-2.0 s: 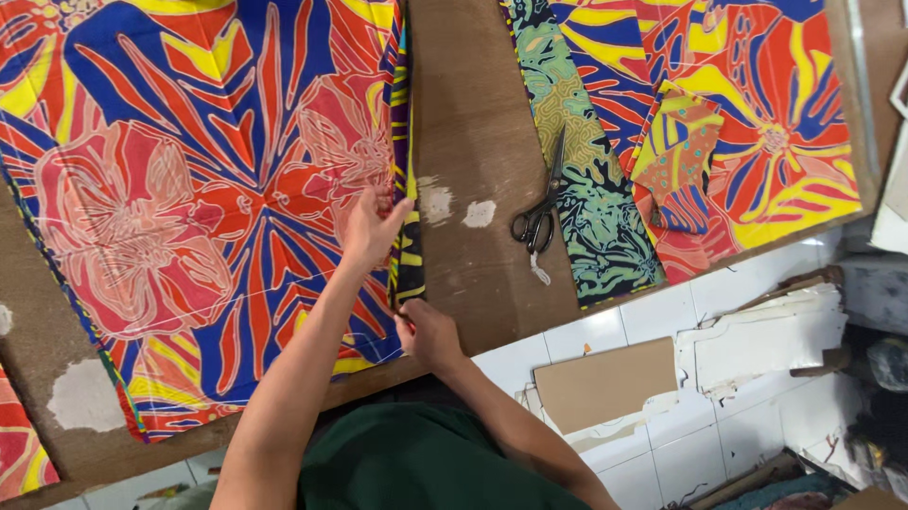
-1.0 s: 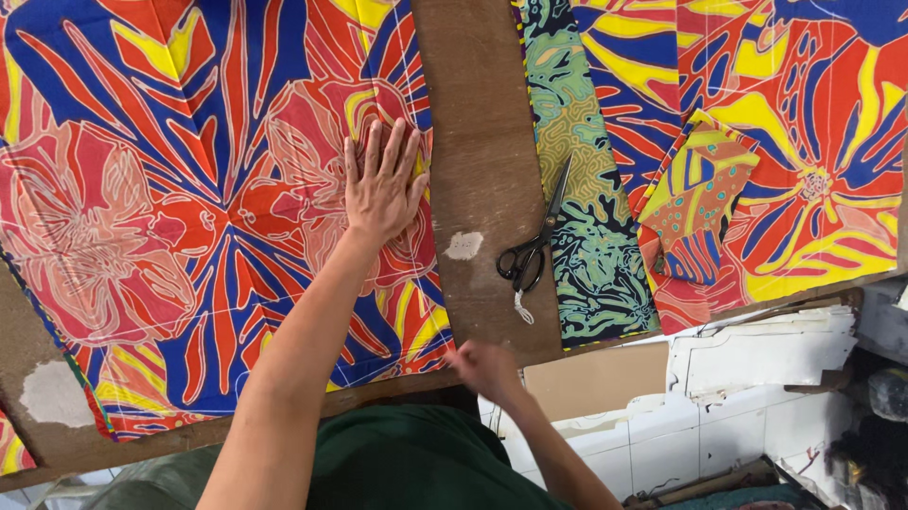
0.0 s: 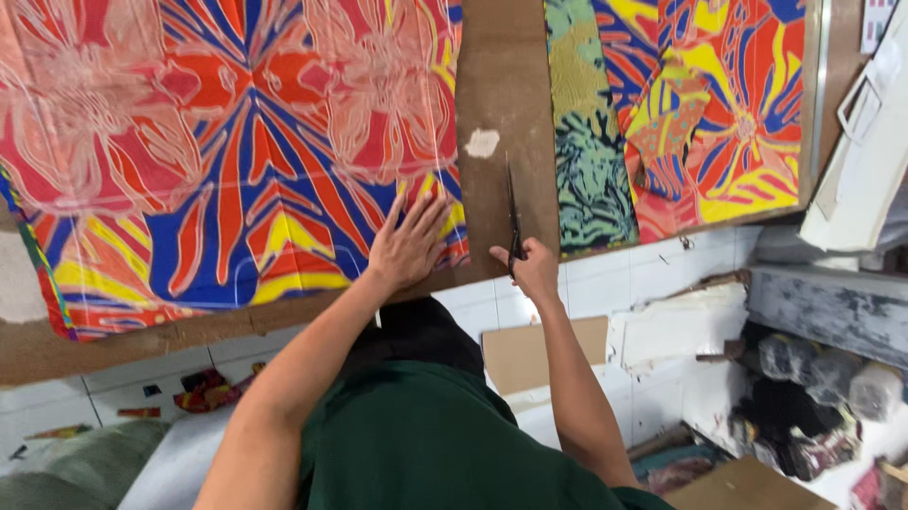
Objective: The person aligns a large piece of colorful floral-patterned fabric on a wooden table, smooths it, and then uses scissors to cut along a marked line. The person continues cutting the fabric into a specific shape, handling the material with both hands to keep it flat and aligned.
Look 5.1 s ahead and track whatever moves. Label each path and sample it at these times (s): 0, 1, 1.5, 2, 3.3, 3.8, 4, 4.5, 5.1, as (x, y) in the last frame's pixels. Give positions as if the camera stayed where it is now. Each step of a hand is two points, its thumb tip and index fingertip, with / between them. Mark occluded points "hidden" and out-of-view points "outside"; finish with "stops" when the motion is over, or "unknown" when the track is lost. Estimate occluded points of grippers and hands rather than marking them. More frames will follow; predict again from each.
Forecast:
black tailor's scissors: (514, 227) (509, 252) (493, 316) (491, 297) (481, 271) (467, 250) (465, 241) (457, 222) (443, 186)
left hand: (444, 242)/(448, 202) (464, 251)/(470, 208) (456, 238)/(468, 197) (458, 236)/(469, 196) (441, 162)/(436, 118) (433, 145)/(434, 102) (433, 144)/(433, 102) (428, 142)/(431, 97) (428, 137)/(425, 87)
right hand: (492, 244)/(518, 256) (504, 276)/(510, 289) (499, 336)/(505, 346) (489, 317)/(497, 329) (476, 288)/(491, 305) (462, 269)/(480, 289) (461, 265)/(477, 287) (449, 238)/(464, 260) (439, 204)/(443, 226)

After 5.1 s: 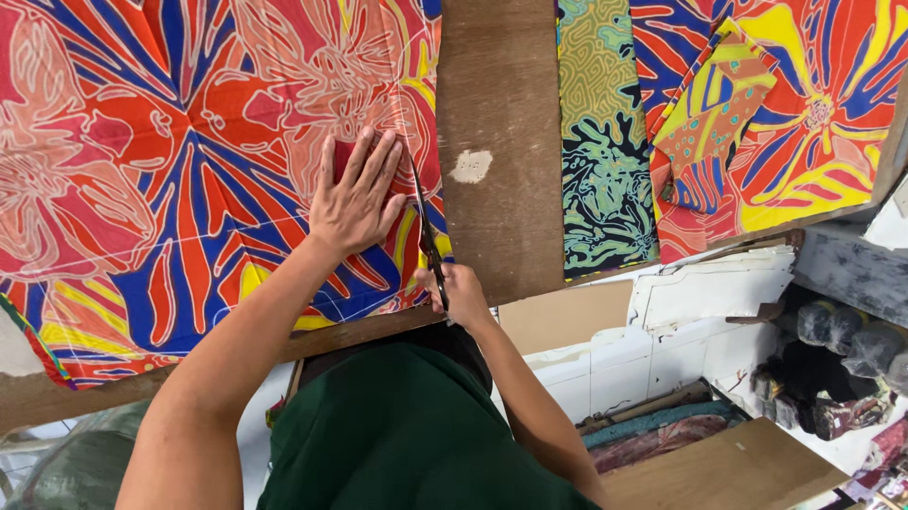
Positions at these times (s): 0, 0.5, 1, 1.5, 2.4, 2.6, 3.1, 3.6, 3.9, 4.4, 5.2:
black tailor's scissors: (428, 241) (439, 262) (431, 248) (419, 218) (411, 179) (410, 169) (401, 138) (386, 118) (370, 108) (356, 71) (354, 53)
left hand: (404, 199)/(396, 142) (404, 319)/(425, 287) (354, 128)/(367, 85) (384, 44)/(409, 4) (384, 33)/outside (388, 34)/outside (384, 22)/outside (385, 14)/outside (387, 13)/outside (387, 12)/outside (385, 2)/outside
right hand: (419, 272)/(427, 290) (432, 294)/(445, 316) (433, 281)/(433, 302) (404, 251)/(425, 276) (389, 208)/(410, 238) (385, 195)/(407, 228) (374, 162)/(382, 198) (355, 141)/(370, 186) (333, 128)/(332, 165) (320, 76)/(316, 125) (315, 56)/(302, 102)

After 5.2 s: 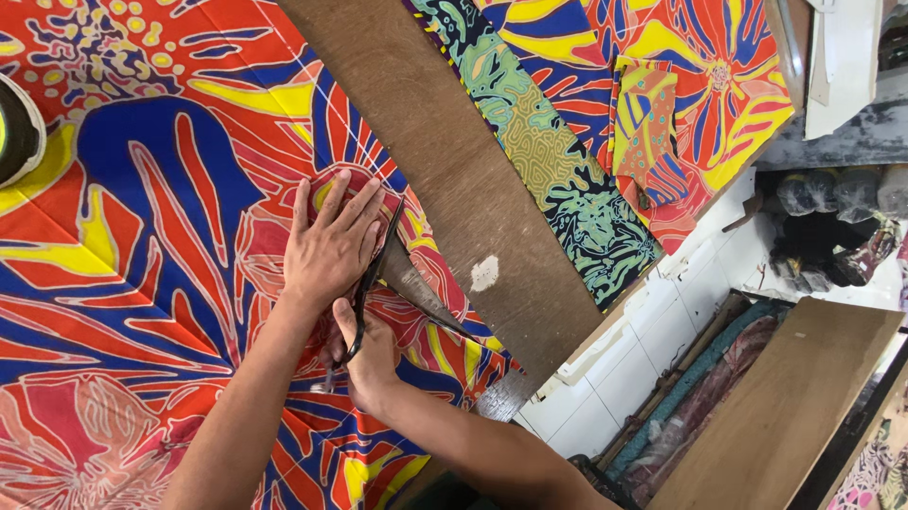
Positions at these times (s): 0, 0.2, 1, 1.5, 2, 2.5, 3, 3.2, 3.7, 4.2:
black tailor's scissors: (369, 276) (376, 286) (424, 279) (607, 289) (555, 275) (555, 272) (509, 289) (499, 287) (482, 271) (474, 248)
curved floral fabric offcut: (444, 280) (444, 280) (444, 280) (516, 299) hidden hidden hidden hidden hidden hidden
left hand: (377, 228)/(382, 192) (377, 227)/(380, 190) (389, 245)/(382, 204) (511, 317)/(513, 311) outside (451, 413)/(446, 395) (424, 397)/(406, 370) (381, 355)/(354, 322) (405, 363)/(380, 327) (349, 226)/(321, 175)
right hand: (344, 300)/(345, 336) (360, 308)/(350, 342) (410, 311)/(405, 333) (579, 335)/(572, 342) (563, 307)/(554, 313) (556, 305)/(561, 314) (505, 321)/(519, 326) (492, 320)/(508, 327) (476, 307)/(500, 316) (468, 285)/(493, 299)

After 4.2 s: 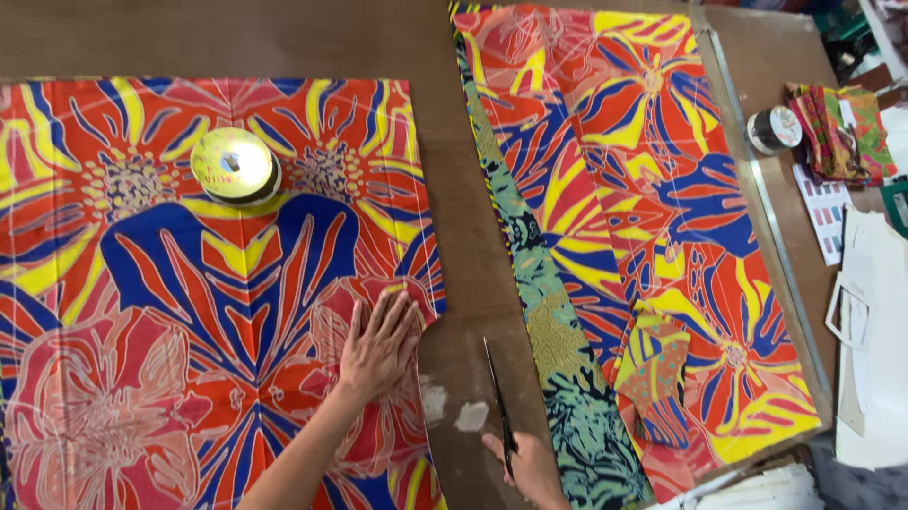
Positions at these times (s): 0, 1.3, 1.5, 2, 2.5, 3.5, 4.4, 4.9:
left hand: (415, 340)/(413, 302) (417, 341)/(420, 305) (418, 342)/(422, 306) (419, 345)/(422, 309) (423, 348)/(426, 311) (428, 356)/(431, 320) (430, 360)/(431, 325) (424, 338)/(438, 317)
right hand: (487, 438)/(507, 466) (483, 428)/(501, 455) (484, 428)/(503, 456) (484, 435)/(503, 457) (487, 433)/(513, 445) (498, 426)/(517, 445) (500, 428)/(520, 448) (502, 441)/(515, 459)

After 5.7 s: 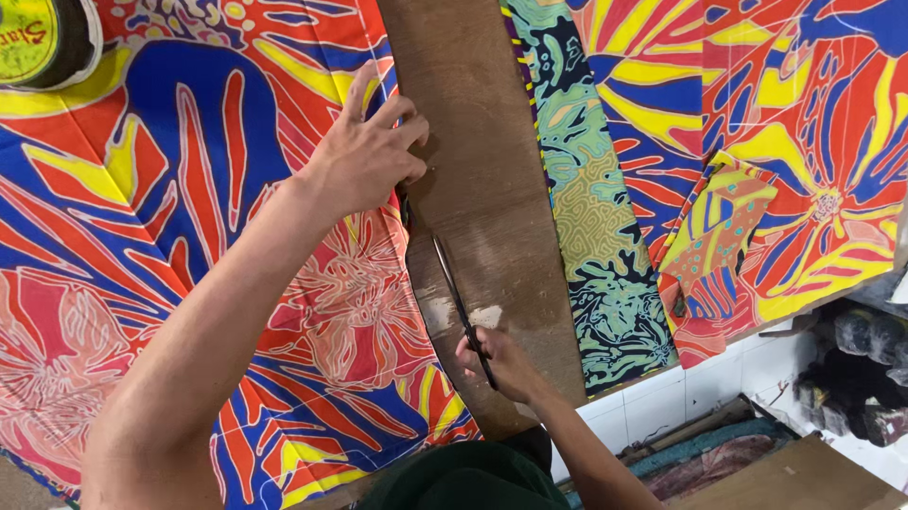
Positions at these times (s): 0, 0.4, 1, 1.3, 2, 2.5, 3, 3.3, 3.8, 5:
large floral fabric panel: (199, 255) (205, 254) (150, 251) stops
black tailor's scissors: (464, 315) (460, 320) (458, 298) (457, 300) (450, 277) (436, 249) (421, 217) (416, 208) (405, 180) (374, 102)
left hand: (390, 174)/(412, 181) (385, 176)/(413, 179) (337, 38)/outside (336, 41)/outside (341, 34)/outside (339, 34)/outside (334, 33)/outside (329, 29)/outside (324, 26)/outside (316, 22)/outside
right hand: (456, 354)/(463, 356) (454, 357)/(462, 361) (451, 333)/(454, 341) (447, 332)/(453, 345) (438, 312)/(447, 327) (427, 285)/(443, 308) (415, 252)/(428, 278) (408, 241)/(424, 268) (396, 206)/(414, 237) (361, 132)/(388, 169)

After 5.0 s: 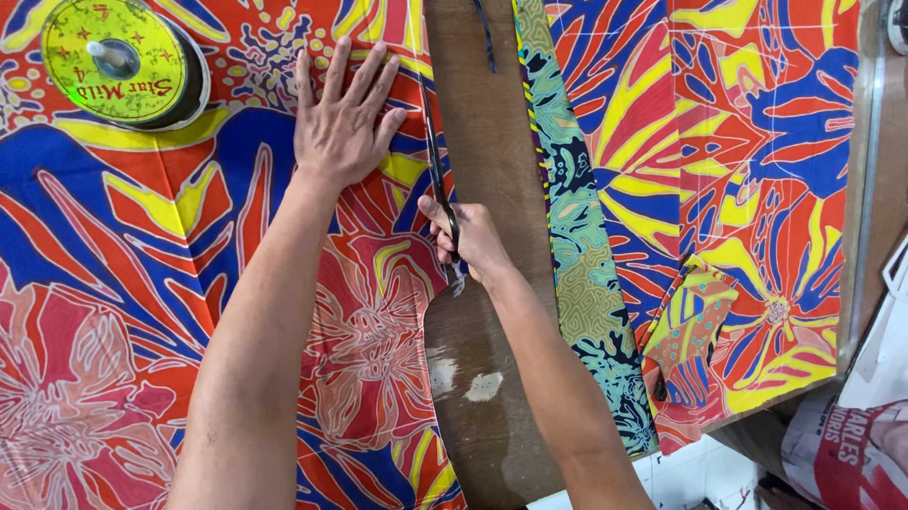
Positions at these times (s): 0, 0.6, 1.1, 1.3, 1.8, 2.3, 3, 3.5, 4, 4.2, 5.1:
black tailor's scissors: (438, 177) (439, 148) (431, 107) (432, 94) (432, 68) (430, 46) outside (468, 110) (546, 384) (551, 387) (550, 418)
long narrow floral fabric strip: hidden hidden hidden hidden (459, 211) (459, 211) (459, 211) (459, 211) (464, 172) (457, 400) hidden
left hand: (403, 113)/(394, 58) (400, 106)/(393, 49) (402, 106)/(395, 47) (402, 105)/(395, 46) (405, 103)/(396, 44) (404, 105)/(395, 44) (405, 109)/(398, 50) (406, 118)/(396, 56) (465, 243)/(468, 237) (373, 421)/(379, 422) (362, 474)/(357, 457)
right hand: (426, 199)/(437, 231) (425, 163)/(435, 200) (422, 126)/(431, 167) (415, 113)/(427, 154) (413, 78)/(425, 123) (407, 46)/(420, 95) outside/(414, 50) (453, 142)/(460, 171) (532, 410)/(538, 410) (532, 423)/(557, 419) outside/(470, 497)

